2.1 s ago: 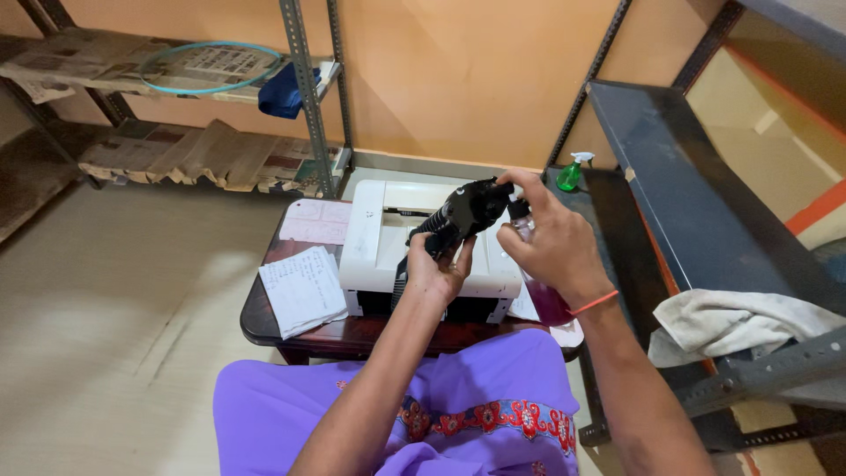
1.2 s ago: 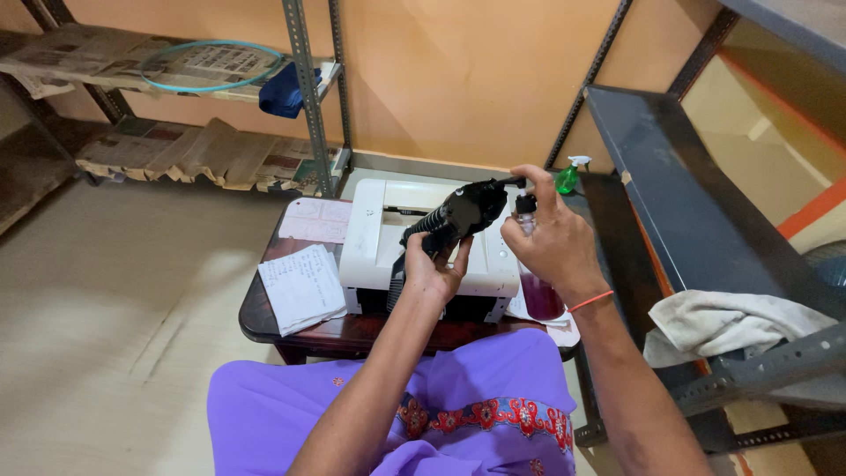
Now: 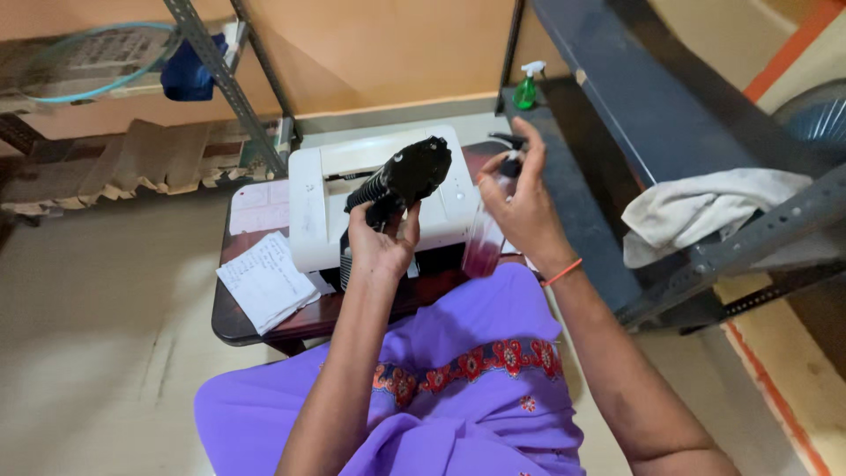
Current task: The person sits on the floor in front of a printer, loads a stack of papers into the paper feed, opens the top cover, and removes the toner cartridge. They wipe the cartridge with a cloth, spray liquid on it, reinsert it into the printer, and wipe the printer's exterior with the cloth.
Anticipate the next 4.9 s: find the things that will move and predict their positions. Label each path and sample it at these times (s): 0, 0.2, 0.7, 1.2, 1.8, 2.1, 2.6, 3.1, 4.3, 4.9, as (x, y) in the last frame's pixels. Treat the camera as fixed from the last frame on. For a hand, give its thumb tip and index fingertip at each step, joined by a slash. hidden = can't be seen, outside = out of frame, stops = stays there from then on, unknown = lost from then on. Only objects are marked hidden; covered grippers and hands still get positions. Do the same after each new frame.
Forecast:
black toner cartridge: (399, 181) (407, 186) (408, 191) (401, 196) (340, 193) (330, 196) (360, 204) (353, 198) (404, 292) (405, 285)
clear pump bottle with pink liquid: (490, 216) (504, 191) (467, 146) (458, 155) stops
left hand: (369, 200)/(387, 196) (376, 199)/(394, 197) (373, 200)/(393, 201) (364, 201)/(388, 201) (331, 207)/(353, 198) (323, 209)/(348, 200) (333, 212)/(362, 204) (348, 226)/(369, 218) (394, 327)/(393, 315) (396, 302)/(393, 297)
right hand: (486, 182)/(522, 125) (498, 161)/(537, 117) (449, 137)/(474, 99) (465, 172)/(482, 145) (427, 222)/(395, 214) (414, 214)/(384, 203) (400, 221)/(376, 229) (388, 234)/(371, 230) (419, 293)/(419, 309) (418, 273)/(415, 286)

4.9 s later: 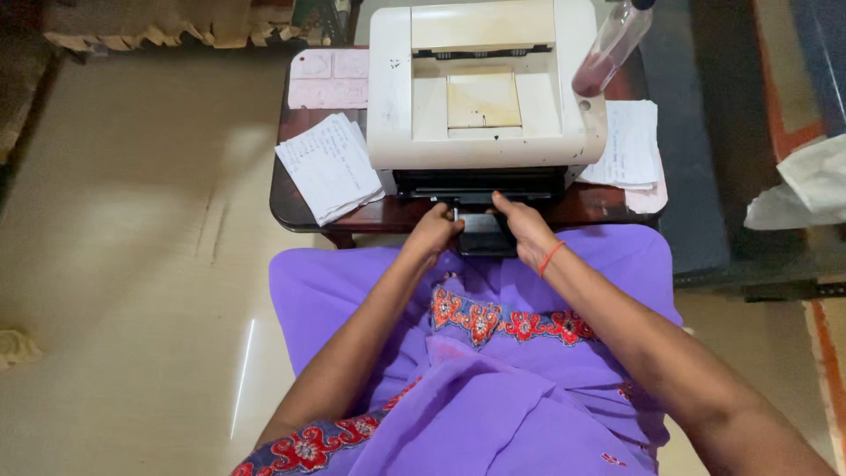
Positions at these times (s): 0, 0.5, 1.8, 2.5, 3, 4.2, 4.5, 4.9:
clear pump bottle with pink liquid: (612, 46) (612, 46) (612, 46) (612, 46) (612, 46) (694, 84) (672, 85) (643, 77)
left hand: (465, 222)/(461, 215) (458, 207)/(454, 189) (455, 165)/(454, 162) (476, 195)/(472, 190) (478, 131)/(480, 110) (654, 110)/(668, 68) (642, 115)/(643, 84) (613, 134)/(604, 104)
right hand: (497, 194)/(490, 208) (489, 192)/(488, 195) (497, 159)/(497, 149) (492, 197)/(500, 188) (561, 155)/(563, 152) (665, 105)/(713, 68) (654, 100)/(695, 71) (627, 88)/(660, 60)

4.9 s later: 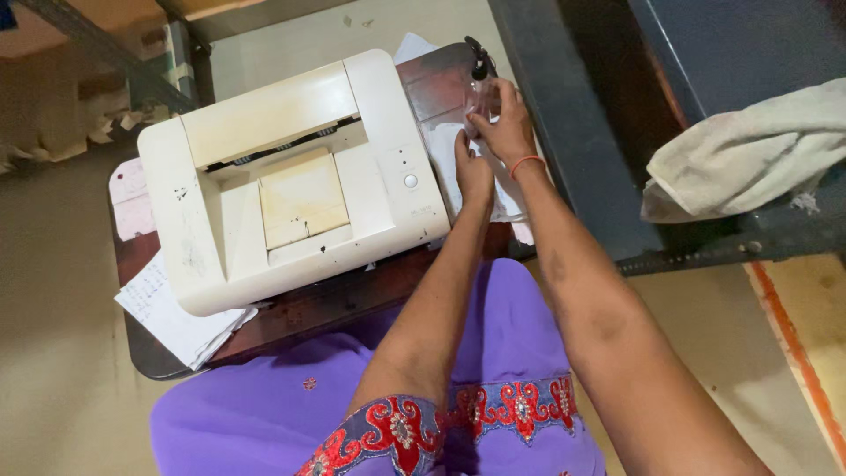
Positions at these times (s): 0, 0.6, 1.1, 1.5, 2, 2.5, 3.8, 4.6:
off-white cleaning cloth: (747, 156) (747, 156) (746, 163) (400, 231) (291, 215) (334, 236) (403, 227) (345, 150)
left hand: (479, 158)/(462, 129) (581, 155)/(580, 131) (639, 192)/(630, 154) (374, 216)/(334, 145) (287, 180)/(271, 153) (369, 247)/(354, 205) (394, 245)/(380, 204) (318, 180)/(291, 145)
right hand: (470, 115)/(491, 79) (606, 147)/(645, 116) (704, 178)/(728, 161) (377, 169)/(375, 134) (293, 193)/(286, 163) (384, 250)/(380, 210) (398, 260)/(414, 209) (367, 192)/(364, 150)

